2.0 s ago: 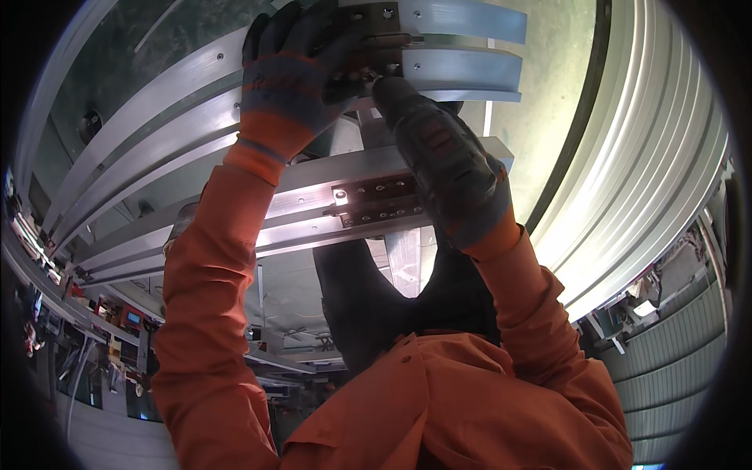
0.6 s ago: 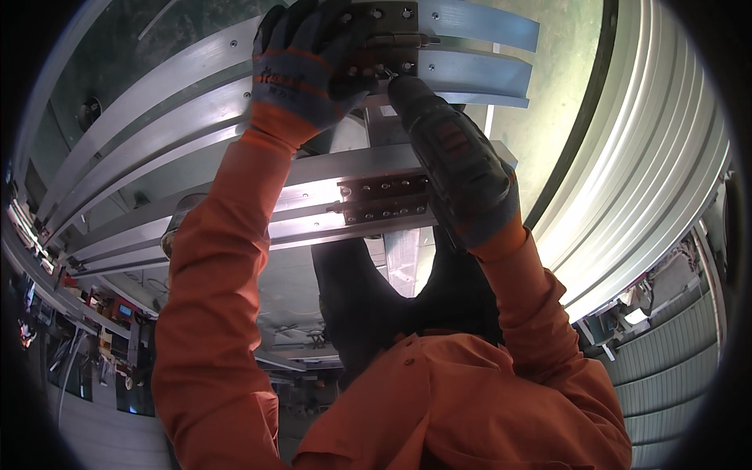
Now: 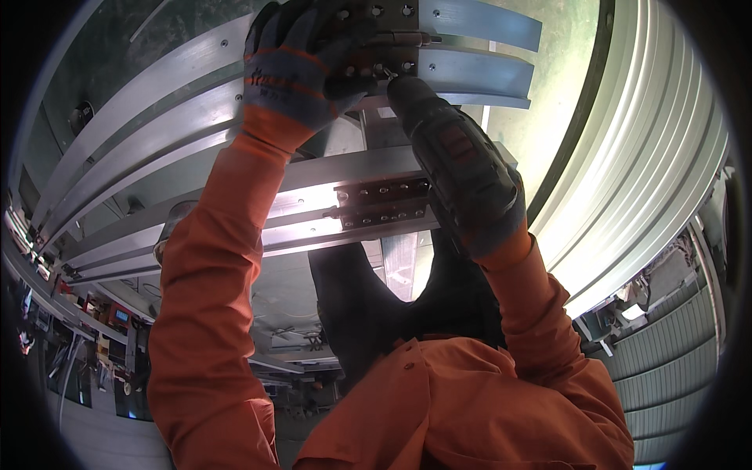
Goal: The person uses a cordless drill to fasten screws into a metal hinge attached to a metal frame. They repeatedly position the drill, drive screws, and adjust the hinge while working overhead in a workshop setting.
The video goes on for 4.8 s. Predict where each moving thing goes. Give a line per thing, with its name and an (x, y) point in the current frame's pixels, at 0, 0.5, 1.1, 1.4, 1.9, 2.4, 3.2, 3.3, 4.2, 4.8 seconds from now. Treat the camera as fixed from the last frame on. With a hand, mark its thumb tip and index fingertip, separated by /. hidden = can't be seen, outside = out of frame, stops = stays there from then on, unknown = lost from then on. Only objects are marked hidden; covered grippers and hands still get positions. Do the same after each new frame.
black cordless drill: (456, 149) (455, 148) (455, 149) (459, 152) (460, 149) (456, 154) (468, 156) (474, 154) (478, 147) (482, 148)
left hand: (370, 82)/(378, 19) (369, 77)/(381, 23) (361, 84)/(373, 28) (369, 77)/(380, 23) (366, 75)/(375, 25) (360, 76)/(371, 28) stops
right hand: (437, 185)/(431, 147) (435, 188)/(428, 159) (435, 188)/(427, 147) (436, 191)/(432, 142) (441, 180)/(432, 132) (438, 184)/(426, 143) (447, 187)/(437, 149) (459, 185)/(441, 141) (468, 168)/(442, 116) (469, 168)/(447, 129)

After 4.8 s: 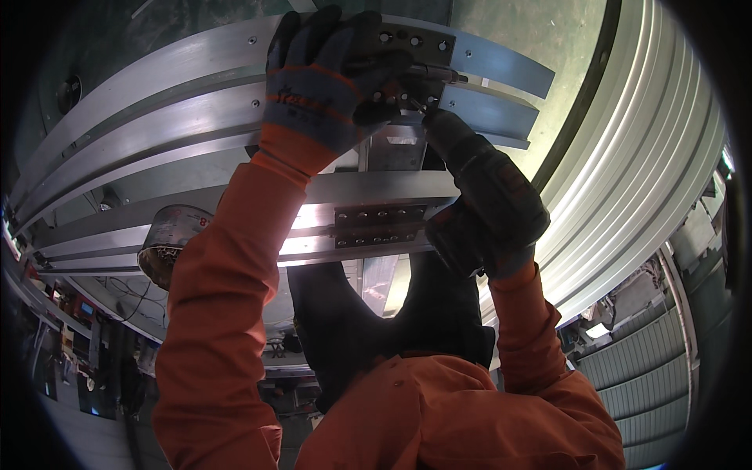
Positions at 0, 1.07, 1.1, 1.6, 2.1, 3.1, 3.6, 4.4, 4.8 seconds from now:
black cordless drill: (490, 190) (515, 172) (516, 171) (507, 148) (503, 144) (468, 159) (464, 159) (486, 145) (470, 159)
left hand: (386, 108)/(402, 62) (392, 108)/(396, 59) (390, 108)/(395, 59) (383, 104)/(406, 57) (388, 100)/(407, 57) (383, 99)/(401, 57) (392, 100)/(414, 57) (397, 98)/(415, 56) (386, 92)/(403, 59)
right hand: (474, 205)/(463, 170) (484, 202)/(478, 172) (488, 202)/(481, 174) (492, 187)/(470, 139) (494, 187)/(472, 138) (459, 196)/(459, 155) (471, 187)/(466, 159) (478, 176)/(476, 127) (470, 181)/(460, 139)

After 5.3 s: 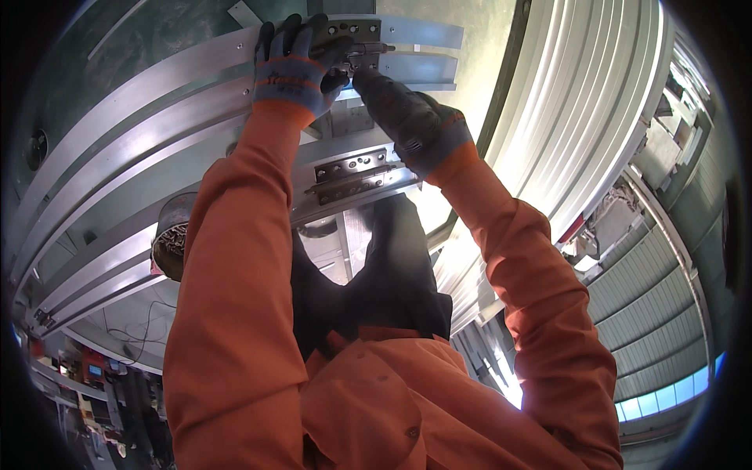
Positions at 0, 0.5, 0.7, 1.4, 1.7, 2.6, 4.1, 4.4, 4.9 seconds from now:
black cordless drill: (402, 113) (406, 100) (402, 108) (400, 111) (396, 113) (387, 119) (391, 114) stops
left hand: (339, 78)/(350, 38) (337, 79)/(339, 42) (333, 84)/(330, 55) (332, 86)/(343, 47) stops
right hand: (403, 130)/(389, 92) (397, 116)/(381, 85) (396, 121)/(381, 91) (389, 127)/(378, 89) (393, 131)/(374, 87) (381, 150)/(385, 106) (394, 138)/(392, 99) stops

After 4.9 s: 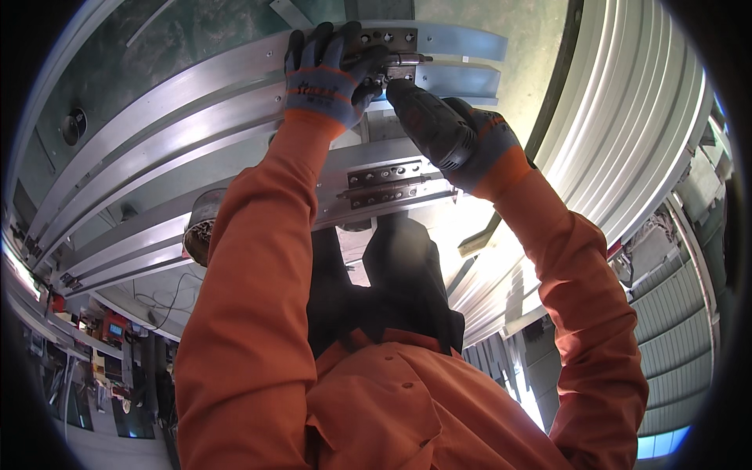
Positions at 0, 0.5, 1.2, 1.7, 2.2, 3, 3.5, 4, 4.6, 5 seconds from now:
black cordless drill: (432, 126) (434, 127) (431, 130) (435, 129) (437, 127) (440, 150) (438, 150) (436, 158) (433, 148) (435, 136)
left hand: (370, 85)/(385, 54) (369, 88)/(387, 51) (374, 88)/(385, 50) (376, 84)/(385, 51) (376, 88)/(385, 55) (381, 88)/(388, 56) (376, 70)/(385, 54) (372, 79)/(357, 46) (379, 86)/(384, 54) (377, 89)/(387, 51)
right hand: (435, 150)/(434, 113) (437, 152)/(434, 113) (425, 165)/(427, 116) (429, 155)/(431, 114) (430, 153)/(434, 113) (428, 164)/(419, 126) (410, 159)/(410, 134) (407, 166)/(407, 136) (416, 165)/(417, 119) (427, 145)/(412, 104)

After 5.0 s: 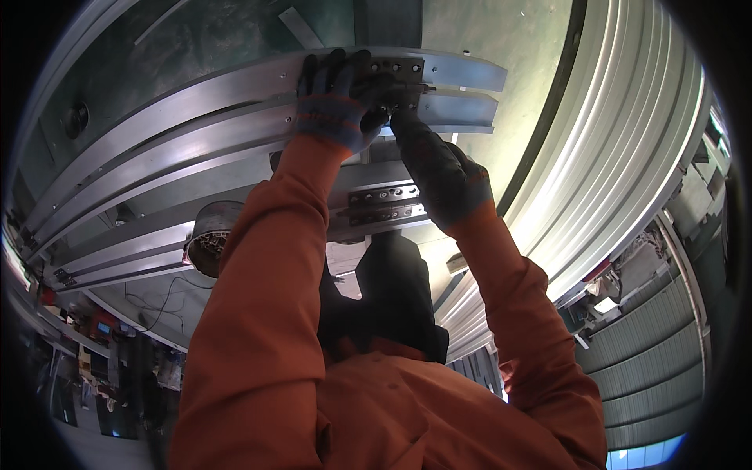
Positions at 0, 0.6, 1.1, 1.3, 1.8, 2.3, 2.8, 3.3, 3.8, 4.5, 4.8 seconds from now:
right hand: (424, 172)/(411, 134) (426, 187)/(432, 149) (429, 187)/(437, 149) (428, 188)/(435, 148) (432, 174)/(430, 147) (436, 174)/(433, 146) (423, 172)/(421, 144) (436, 174)/(434, 142) (431, 179)/(433, 150) (440, 177)/(439, 145) (440, 176)/(436, 150)

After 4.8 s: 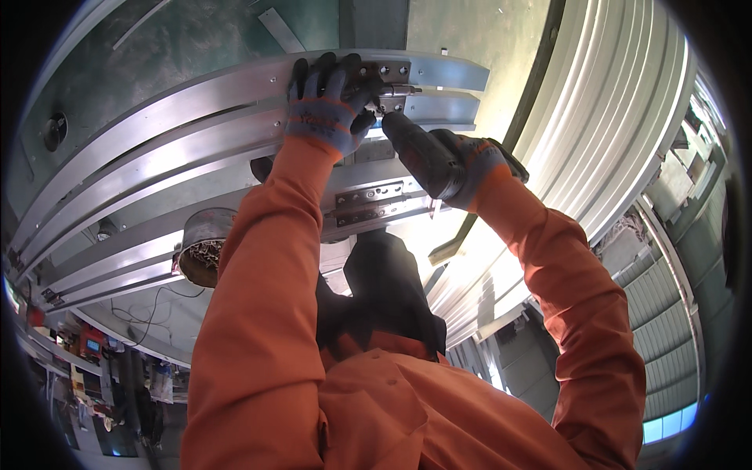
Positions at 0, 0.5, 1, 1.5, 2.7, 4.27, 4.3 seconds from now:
black cordless drill: (424, 156) (422, 149) (431, 140) (431, 151) (412, 149) (475, 138) (474, 138)
left hand: (369, 116)/(377, 84) (369, 115)/(379, 81) (372, 115)/(383, 81) (372, 115)/(384, 78) (365, 117)/(379, 86) (271, 132)/(279, 97) (272, 132)/(280, 95)
right hand: (429, 173)/(423, 148) (424, 167)/(406, 141) (432, 149)/(410, 120) (423, 159)/(402, 129) (412, 163)/(411, 130) (468, 142)/(447, 119) (469, 142)/(447, 120)

